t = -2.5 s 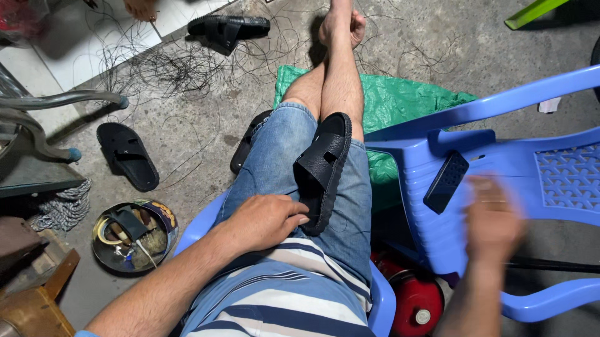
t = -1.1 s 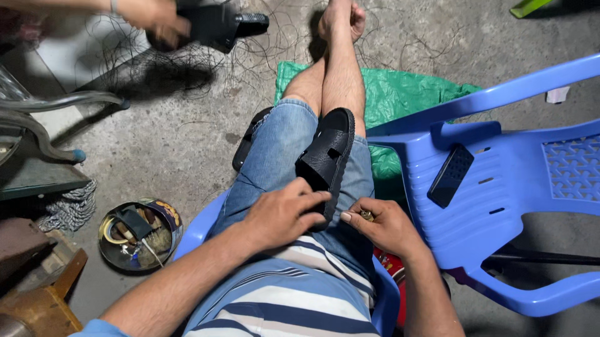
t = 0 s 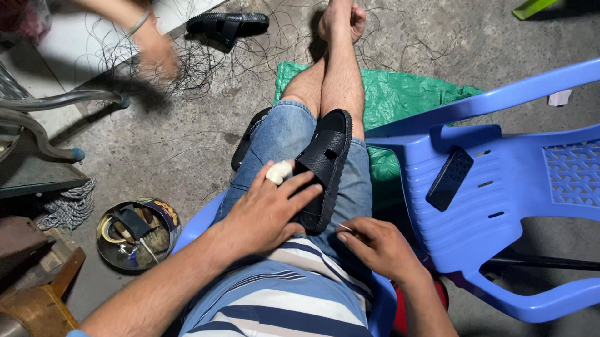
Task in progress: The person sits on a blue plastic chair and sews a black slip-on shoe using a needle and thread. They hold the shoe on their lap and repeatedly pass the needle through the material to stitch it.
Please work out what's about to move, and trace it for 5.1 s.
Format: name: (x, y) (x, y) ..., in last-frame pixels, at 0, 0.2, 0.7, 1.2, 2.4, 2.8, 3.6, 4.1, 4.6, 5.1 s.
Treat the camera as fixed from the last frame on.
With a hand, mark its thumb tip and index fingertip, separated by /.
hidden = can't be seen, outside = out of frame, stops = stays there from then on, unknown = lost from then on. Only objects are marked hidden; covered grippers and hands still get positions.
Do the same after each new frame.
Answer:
sewing awl needle: (348, 228) (365, 249) (395, 232) (343, 207) (334, 214) (336, 214) (355, 226) (400, 216) (340, 211) (353, 213)
black sewing thread: hidden hidden (262, 196) (249, 196) (245, 197) (244, 197) hidden hidden (306, 217) (287, 207)
left hand: (303, 234)/(322, 196) (319, 263)/(327, 249) (88, 209)/(112, 183) (321, 226)/(320, 211) (305, 228)/(307, 230) (311, 213)/(317, 204) (316, 230)/(330, 206) (305, 210)/(309, 202) (297, 222)/(297, 221) (315, 217)/(320, 204)
right hand: (340, 239)/(339, 235) (352, 255)/(348, 252) (398, 247)/(392, 228) (347, 223)/(331, 213) (337, 231)/(324, 219) (334, 228)/(325, 214) (341, 228)/(337, 227) (401, 182)/(407, 183) (336, 217)/(333, 206) (340, 211)/(339, 210)

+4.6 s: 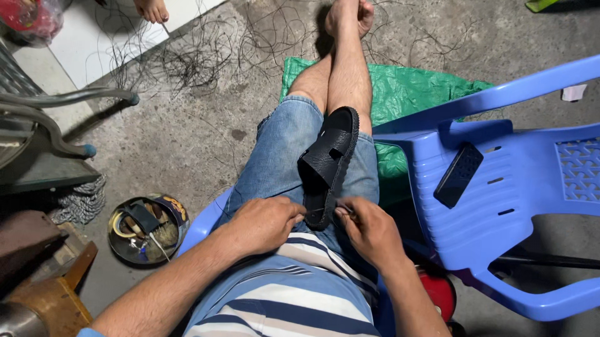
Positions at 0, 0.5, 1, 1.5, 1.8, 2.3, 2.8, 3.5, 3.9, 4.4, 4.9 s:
sewing awl needle: (344, 207) (357, 209) (357, 189) (342, 203) (345, 204) (336, 203) (341, 206) (361, 216) (366, 208) (471, 190) (352, 206)
black sewing thread: (310, 213) (291, 202) (271, 191) (250, 180) (255, 187) (256, 201) (253, 199) (248, 195) (279, 195) (318, 194) (319, 208)
left hand: (301, 217)/(301, 216) (319, 212)/(324, 199) (317, 214)/(318, 214) (305, 206)/(320, 196) (323, 218)/(321, 210) (327, 215)/(326, 211) (324, 210)/(331, 207) (322, 206)/(345, 194) (309, 218)/(326, 190) (303, 196)/(308, 192) (303, 221)/(306, 225)
right hand: (340, 212)/(337, 202) (344, 207)/(343, 206) (360, 202)/(351, 184) (347, 216)/(333, 207) (350, 219)/(334, 208) (340, 220)/(331, 206) (344, 217)/(332, 205) (371, 224)/(358, 203) (351, 206)/(345, 206) (500, 157)/(505, 168) (340, 210)/(341, 206)

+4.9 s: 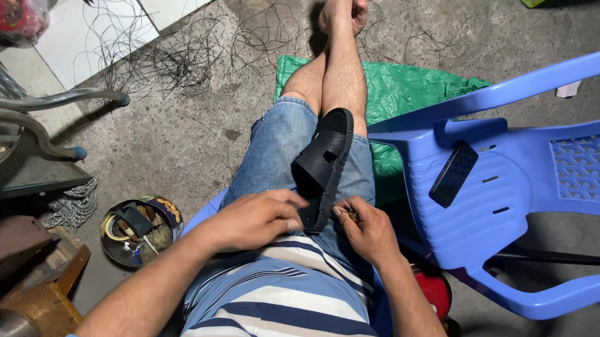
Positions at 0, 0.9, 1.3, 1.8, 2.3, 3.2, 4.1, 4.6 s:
sewing awl needle: (348, 208) (358, 213) (345, 203) (343, 202) (336, 203) hidden (344, 206) (357, 204)
black sewing thread: (314, 211) (243, 196) (259, 200) (258, 198) (254, 199) (249, 194) (243, 195) (309, 209)
left hand: (297, 226)/(300, 230) (330, 225)/(337, 216) (139, 149)/(150, 131) (324, 214)/(324, 210) (324, 214)/(323, 209) (316, 209)/(341, 195) (309, 211)/(313, 202) (294, 214)/(297, 214)
right hand: (336, 212)/(337, 208) (339, 216)/(339, 209) (355, 222)/(336, 206) (349, 219)/(332, 206) (336, 220)/(329, 210) (356, 243)/(336, 213) (321, 207)/(320, 200) (347, 209)/(350, 188)

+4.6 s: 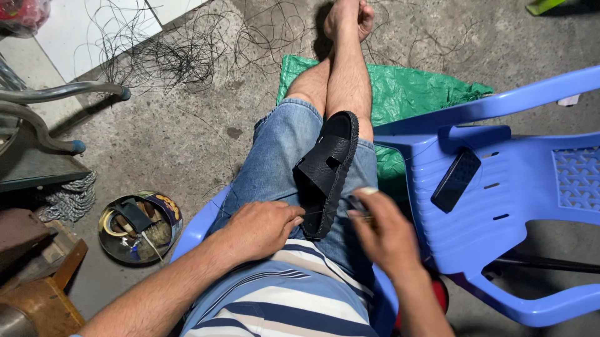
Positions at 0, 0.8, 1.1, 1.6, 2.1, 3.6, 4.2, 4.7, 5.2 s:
sewing awl needle: (361, 210) (353, 214) (353, 220) (350, 206) hidden hidden (328, 213) (503, 192) (355, 210)
black sewing thread: (312, 213) (234, 210) (250, 205) (275, 201) (259, 196) (249, 192) (245, 189) (314, 207) (315, 221)
left hand: (298, 218)/(300, 218) (312, 211)/(323, 203) (329, 233)/(338, 222) (247, 173)/(265, 166) (327, 217)/(330, 212) (322, 208)/(341, 196) (316, 210)/(312, 193) (296, 215)/(304, 205) (293, 244)/(300, 254)
right hand: (351, 214)/(354, 193) (339, 214)/(341, 213) (337, 225)/(342, 227) (348, 221)/(337, 210) (349, 225)/(333, 210) (356, 231)/(354, 205) (322, 215)/(317, 202) (494, 178)/(497, 163) (343, 208)/(342, 206)

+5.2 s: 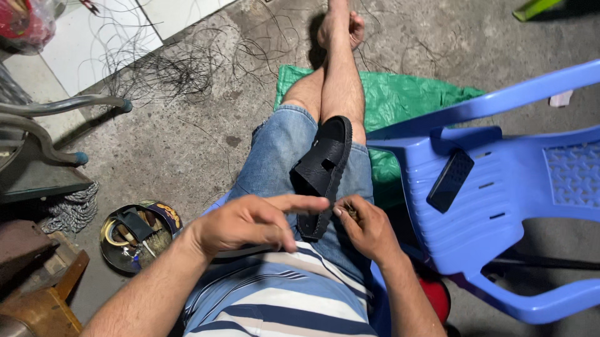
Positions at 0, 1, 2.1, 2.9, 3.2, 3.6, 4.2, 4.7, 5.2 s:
sewing awl needle: (349, 210) (359, 188) (342, 203) (336, 212) (338, 215) (356, 225) (371, 236) (354, 219) (415, 217)
black sewing thread: (309, 220) (263, 219) (251, 193) (240, 210) (240, 209) (319, 259) (324, 249) (319, 254) (316, 209)
left hand: (286, 239)/(293, 249) (219, 161)/(231, 164) (325, 213)/(327, 209) (317, 214)/(326, 209) (312, 216)/(331, 198) (310, 217)/(329, 198) (325, 212)/(328, 209) (306, 222)/(312, 209) (301, 202)/(306, 197)
right hand: (338, 208)/(336, 206) (360, 208)/(346, 192) (345, 219)/(334, 206) (339, 229)/(326, 214) (340, 234)/(323, 212) (336, 225)/(333, 218) (344, 243)/(365, 251) (340, 219)/(337, 226) (427, 180)/(425, 177)

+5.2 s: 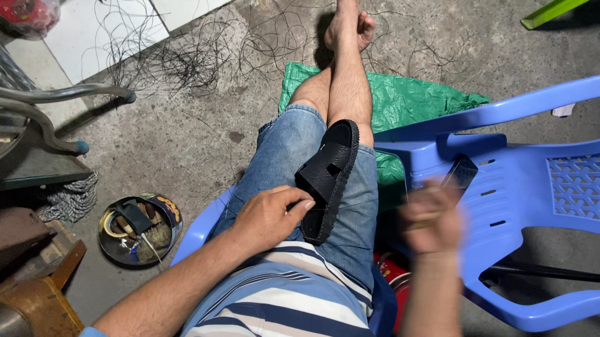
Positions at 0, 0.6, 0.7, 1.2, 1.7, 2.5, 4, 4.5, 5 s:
sewing awl needle: (422, 222) (361, 215) (360, 216) (363, 215) (377, 195) (358, 206) (345, 204) (347, 205) (372, 227)
black sewing thread: (323, 210) (317, 216) (318, 223) (321, 253) (266, 199) (230, 182) (320, 212) (255, 198) (331, 262)
left hand: (309, 202)/(313, 197) (308, 237)/(314, 245) (307, 266)/(316, 273) (316, 212)/(320, 207) (183, 144)/(195, 138) (174, 173)/(181, 171) (308, 213)/(311, 215) (319, 207)/(320, 198) (324, 204)/(342, 193)
right hand: (436, 185)/(434, 182) (344, 211)/(343, 209) (343, 214)/(341, 212) (344, 214)/(345, 212) (378, 214)/(366, 195) (365, 225)/(353, 208) (345, 218)/(337, 209) (342, 221)/(338, 209) (354, 231)/(353, 201)

